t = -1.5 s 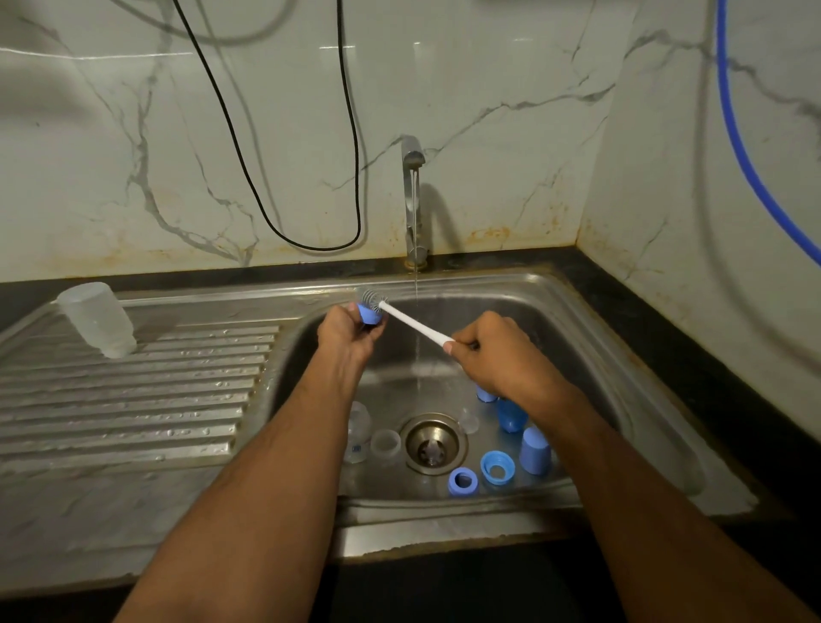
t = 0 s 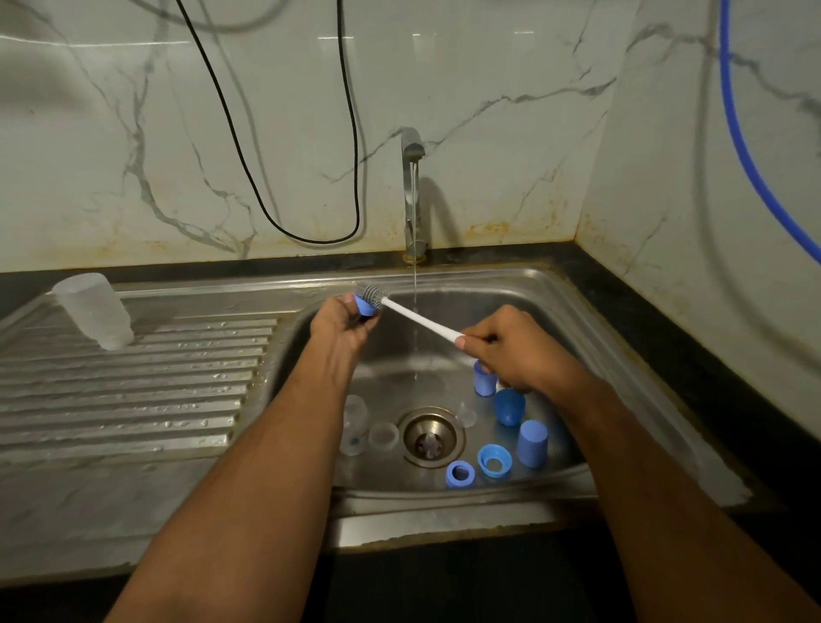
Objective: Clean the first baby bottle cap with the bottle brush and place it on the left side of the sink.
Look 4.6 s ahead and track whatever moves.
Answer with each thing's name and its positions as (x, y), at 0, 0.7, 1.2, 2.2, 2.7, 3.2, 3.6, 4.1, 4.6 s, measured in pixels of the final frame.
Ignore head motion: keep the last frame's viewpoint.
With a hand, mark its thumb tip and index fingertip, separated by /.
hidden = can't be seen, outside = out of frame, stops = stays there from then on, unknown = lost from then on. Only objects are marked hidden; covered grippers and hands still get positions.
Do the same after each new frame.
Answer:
white bottle brush with grey head: (428, 322) (430, 322) (447, 320) (431, 333) (448, 330) (491, 305) (483, 304) stops
periwinkle blue bottle cap ring: (364, 306) (370, 306) (365, 303) (371, 301) (373, 301) (414, 316) (403, 322) (408, 309) (418, 306)
left hand: (359, 304)/(366, 296) (366, 304)/(368, 297) (358, 301)/(366, 296) (360, 309)/(365, 301) (369, 311)/(373, 302) (408, 307)/(414, 313) (399, 313)/(410, 323) (403, 303)/(416, 309) (411, 301)/(420, 305)
right hand: (461, 336)/(458, 346) (460, 334)/(460, 350) (479, 326)/(479, 330) (463, 338)/(473, 356) (481, 337)/(488, 355) (516, 318)/(528, 344) (507, 314)/(517, 341) (509, 316)/(521, 343) (512, 316)/(518, 336)

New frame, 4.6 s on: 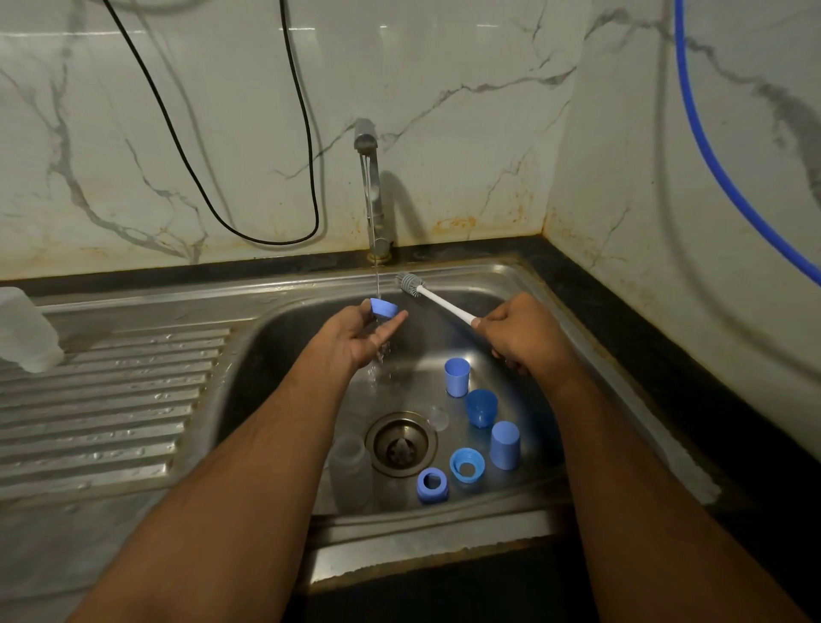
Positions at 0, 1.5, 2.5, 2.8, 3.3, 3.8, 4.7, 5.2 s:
white bottle brush with grey head: (449, 306) (448, 309) (447, 312) (446, 311) (445, 313) (428, 337) (241, 327) (229, 334)
periwinkle blue bottle cap ring: (382, 308) (374, 311) (386, 314) (383, 312) (388, 310) (363, 323) (135, 339) (119, 343)
left hand: (374, 303)/(385, 307) (369, 312)/(374, 307) (375, 315)/(390, 318) (374, 304)/(386, 311) (387, 300)/(386, 308) (371, 330)/(356, 316) (124, 348)/(107, 331) (103, 347)/(86, 338)
right hand: (478, 315)/(485, 336) (475, 319)/(483, 336) (475, 321)/(485, 342) (474, 320)/(485, 343) (472, 322)/(483, 340) (460, 343)/(475, 365) (279, 338)/(283, 350) (265, 344)/(269, 350)

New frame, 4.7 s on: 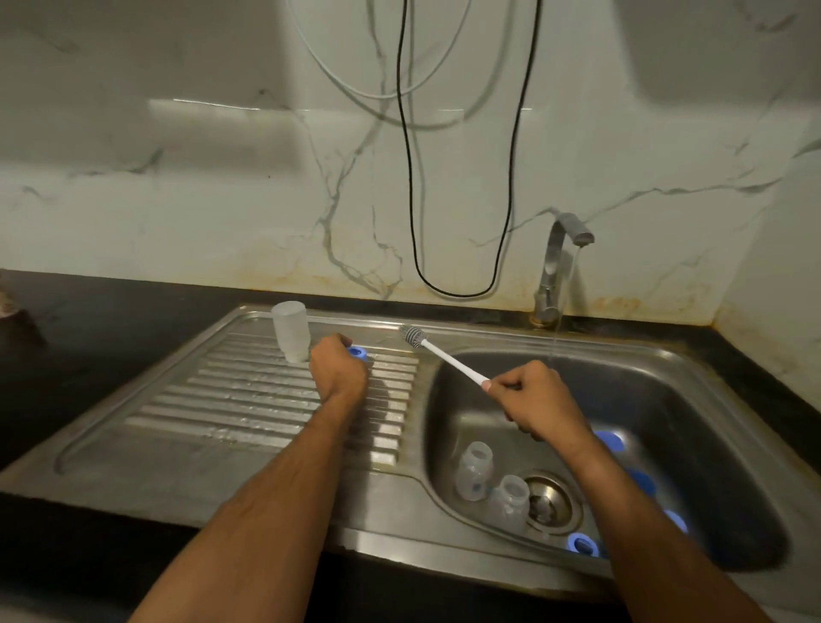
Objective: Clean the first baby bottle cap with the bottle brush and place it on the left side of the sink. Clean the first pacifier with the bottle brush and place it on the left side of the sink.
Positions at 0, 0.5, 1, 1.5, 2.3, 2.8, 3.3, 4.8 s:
white bottle brush with grey head: (457, 364) (440, 366) (450, 368) (536, 381) (627, 386) (626, 388) (626, 384) (587, 399)
periwinkle blue bottle cap ring: (358, 353) (342, 354) (342, 353) (335, 356) stops
clear silicone bottle nipple (pacifier): (581, 486) (581, 486) (581, 486) (581, 486) (581, 486) (582, 486) (567, 430) (495, 361)
left hand: (359, 359)/(350, 344) (342, 355)/(330, 346) (344, 356)/(332, 346) (413, 356)/(398, 334) (576, 458)/(580, 451) (577, 485)/(585, 479) (559, 421)/(572, 423) (500, 354)/(499, 352)
right hand: (486, 379)/(484, 390) (468, 381)/(466, 386) (478, 383)/(475, 391) (568, 398)/(571, 415) (654, 402)/(661, 423) (654, 403)/(666, 428) (656, 401)/(670, 429) (623, 416)/(625, 427)

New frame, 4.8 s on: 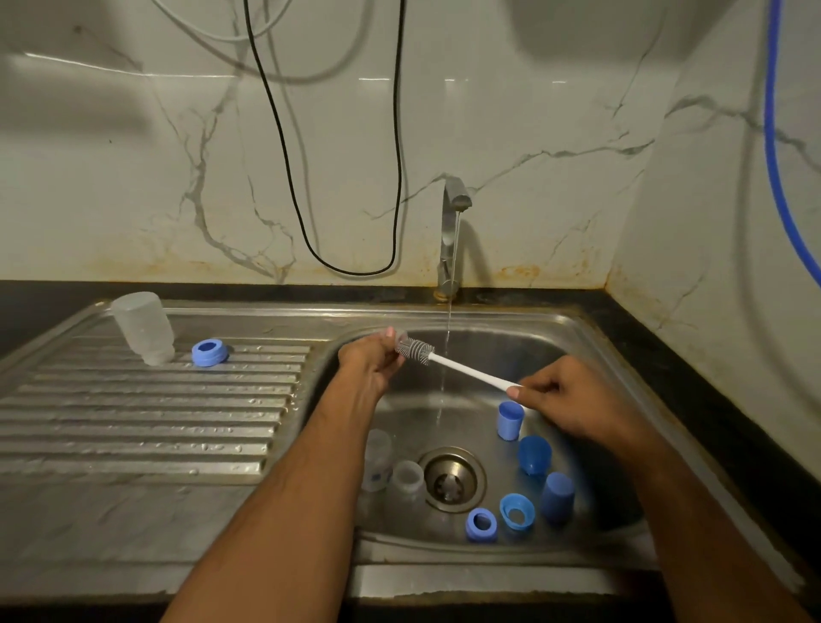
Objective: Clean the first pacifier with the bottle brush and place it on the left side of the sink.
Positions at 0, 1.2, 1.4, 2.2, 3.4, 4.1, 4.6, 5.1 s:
white bottle brush with grey head: (476, 374) (449, 364) (461, 365) (462, 367) (468, 365) (455, 360) (463, 362) (465, 366)
clear silicone bottle nipple (pacifier): (395, 342) (387, 324) (395, 339) (386, 342) (391, 340) (389, 330) (391, 340) (393, 341)
left hand: (396, 333)/(397, 332) (390, 329)/(394, 312) (399, 332)/(406, 325) (392, 327)/(399, 338) (397, 328)/(402, 337) (397, 314)/(404, 321) (397, 317)/(410, 335) (396, 315)/(409, 332)
right hand: (510, 388)/(513, 399) (483, 374)/(484, 395) (493, 379)/(497, 398) (490, 379)/(501, 392) (497, 377)/(503, 384) (483, 372)/(485, 389) (492, 377)/(500, 388) (497, 382)/(503, 390)

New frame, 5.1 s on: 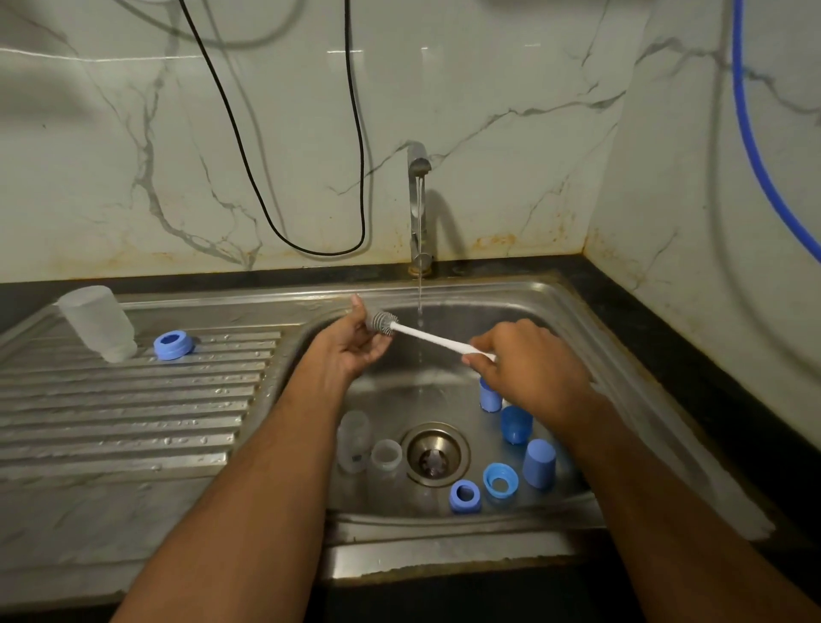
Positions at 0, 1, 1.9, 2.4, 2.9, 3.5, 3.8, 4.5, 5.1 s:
white bottle brush with grey head: (436, 339) (464, 342) (402, 356) (422, 331) (418, 334) (414, 332) (413, 333) (423, 338) (406, 353)
clear silicone bottle nipple (pacifier): (366, 320) (336, 306) (346, 325) (389, 317) (364, 322) (377, 311) (378, 314) (377, 319) (360, 329)
left hand: (365, 292)/(381, 310) (335, 295)/(341, 291) (337, 320)/(335, 323) (365, 307)/(371, 306) (361, 314)/(361, 313) (377, 313)/(379, 307) (371, 313)/(374, 307) (377, 319)/(377, 313) (362, 322)/(355, 324)
right hand: (469, 352)/(476, 361) (487, 344)/(476, 372) (428, 365)/(431, 382) (443, 347)/(446, 366) (444, 349)/(442, 369) (433, 348)/(436, 369) (433, 350)/(436, 367) (445, 350)/(444, 372) (427, 364)/(428, 381)

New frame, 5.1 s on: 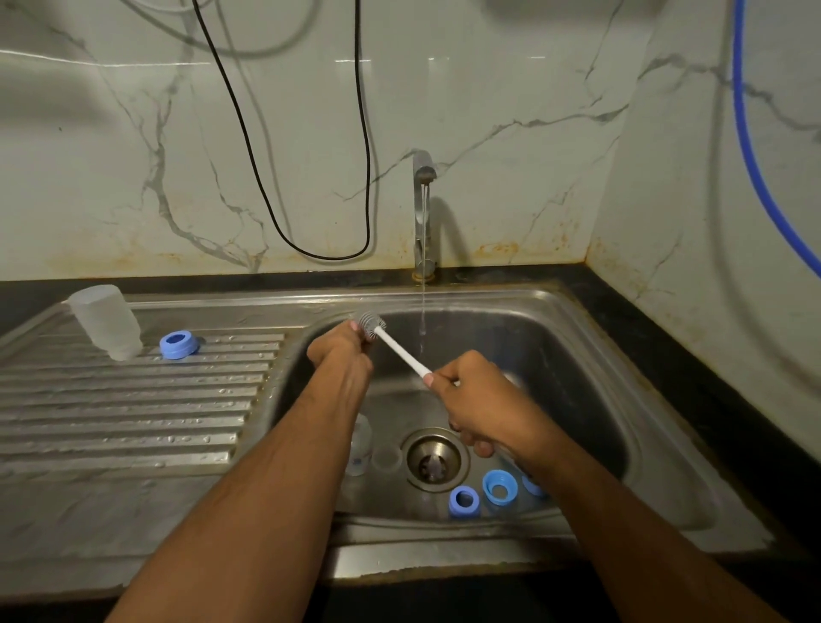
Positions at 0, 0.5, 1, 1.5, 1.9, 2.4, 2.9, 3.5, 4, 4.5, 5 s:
white bottle brush with grey head: (408, 357) (423, 336) (423, 346) (438, 342) (490, 334) (487, 325) (485, 326) (481, 327) (467, 341) (430, 359) (325, 320)
clear silicone bottle nipple (pacifier): (363, 333) (393, 320) (382, 326) (410, 327) (419, 333) (426, 335) (424, 335) (420, 328) (421, 328) (383, 317) (236, 334)
left hand: (365, 325)/(358, 328) (389, 326)/(387, 320) (383, 317)/(381, 318) (411, 329)/(411, 323) (415, 326)/(419, 320) (421, 329)/(418, 318) (417, 353)/(429, 335) (419, 337)/(432, 331) (424, 337)/(420, 328) (385, 310)/(378, 302) (236, 330)/(232, 321)
right hand: (429, 368)/(430, 385) (437, 350)/(441, 373) (441, 358)/(443, 388) (450, 352)/(449, 376) (507, 347)/(512, 373) (501, 340)/(511, 367) (501, 340)/(510, 367) (499, 343)/(508, 369) (489, 353)/(498, 379) (454, 369)/(456, 387) (352, 337)/(350, 351)

